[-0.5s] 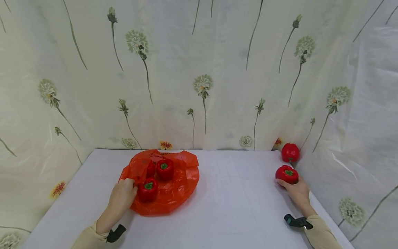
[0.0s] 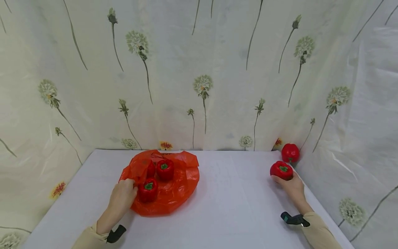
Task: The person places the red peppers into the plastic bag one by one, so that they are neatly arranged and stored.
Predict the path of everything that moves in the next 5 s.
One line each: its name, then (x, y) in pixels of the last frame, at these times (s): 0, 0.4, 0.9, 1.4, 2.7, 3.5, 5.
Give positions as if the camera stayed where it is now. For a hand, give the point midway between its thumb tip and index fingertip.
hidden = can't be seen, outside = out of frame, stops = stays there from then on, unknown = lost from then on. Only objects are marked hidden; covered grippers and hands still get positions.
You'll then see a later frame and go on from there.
red bell pepper: (282, 171) (275, 166) (261, 161) (235, 158) (171, 178) (166, 185) (157, 185)
right hand: (286, 171) (280, 166) (265, 161) (240, 158) (179, 179) (175, 184) (178, 181)

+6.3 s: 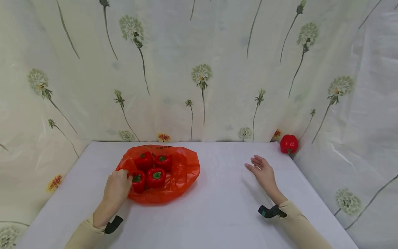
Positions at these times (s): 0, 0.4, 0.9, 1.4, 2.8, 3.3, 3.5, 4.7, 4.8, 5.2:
red bell pepper: (289, 144) (289, 144) (289, 144) (289, 144) (286, 144) (276, 147) (274, 149) (262, 152) stops
right hand: (255, 159) (282, 158) (292, 157) (291, 152) (293, 144) (286, 144) (284, 144) (268, 148) stops

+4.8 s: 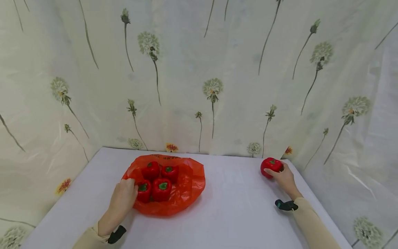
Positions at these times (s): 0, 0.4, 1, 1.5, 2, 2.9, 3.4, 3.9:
red bell pepper: (271, 168) (268, 168) (242, 162) (208, 167) (187, 174) (184, 181) (187, 187) (186, 195)
right hand: (278, 163) (276, 163) (251, 158) (216, 163) (195, 171) (191, 178) (195, 175) unknown

